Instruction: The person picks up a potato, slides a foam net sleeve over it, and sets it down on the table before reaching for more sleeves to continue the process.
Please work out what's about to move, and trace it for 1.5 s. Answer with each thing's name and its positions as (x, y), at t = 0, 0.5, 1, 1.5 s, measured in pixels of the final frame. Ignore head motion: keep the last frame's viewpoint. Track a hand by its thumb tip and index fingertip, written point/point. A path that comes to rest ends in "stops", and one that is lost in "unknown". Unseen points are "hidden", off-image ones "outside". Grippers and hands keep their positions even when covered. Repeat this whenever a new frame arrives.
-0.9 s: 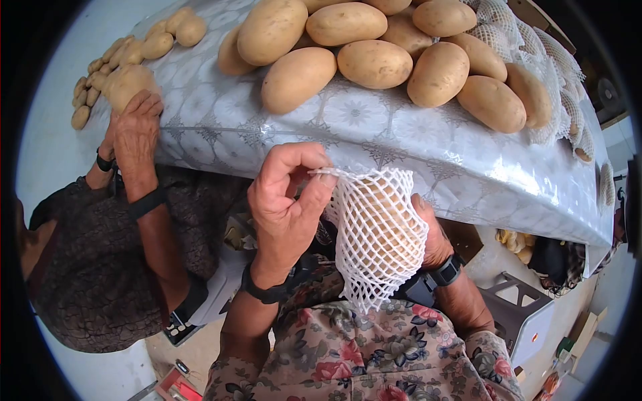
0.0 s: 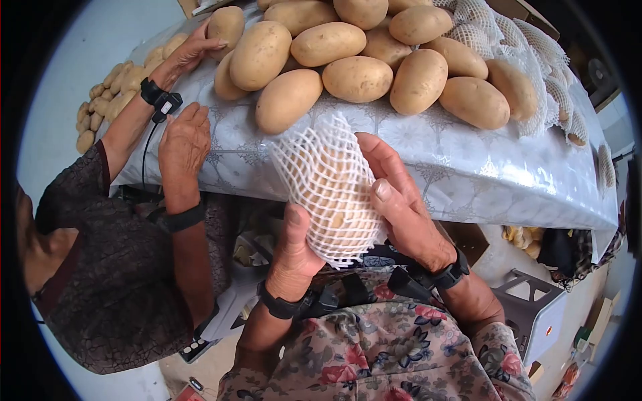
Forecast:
large tan potato: (331, 195) (318, 205) (335, 222) (389, 234)
white foam net sleeve: (327, 190) (310, 194) (332, 215) (386, 221)
left hand: (295, 212)/(329, 169) (249, 209)/(301, 170) (300, 244)/(324, 192) (360, 280)/(349, 181)
right hand: (378, 179)/(358, 141) (373, 213)/(370, 211) (422, 255)/(417, 206) (399, 307)/(418, 185)

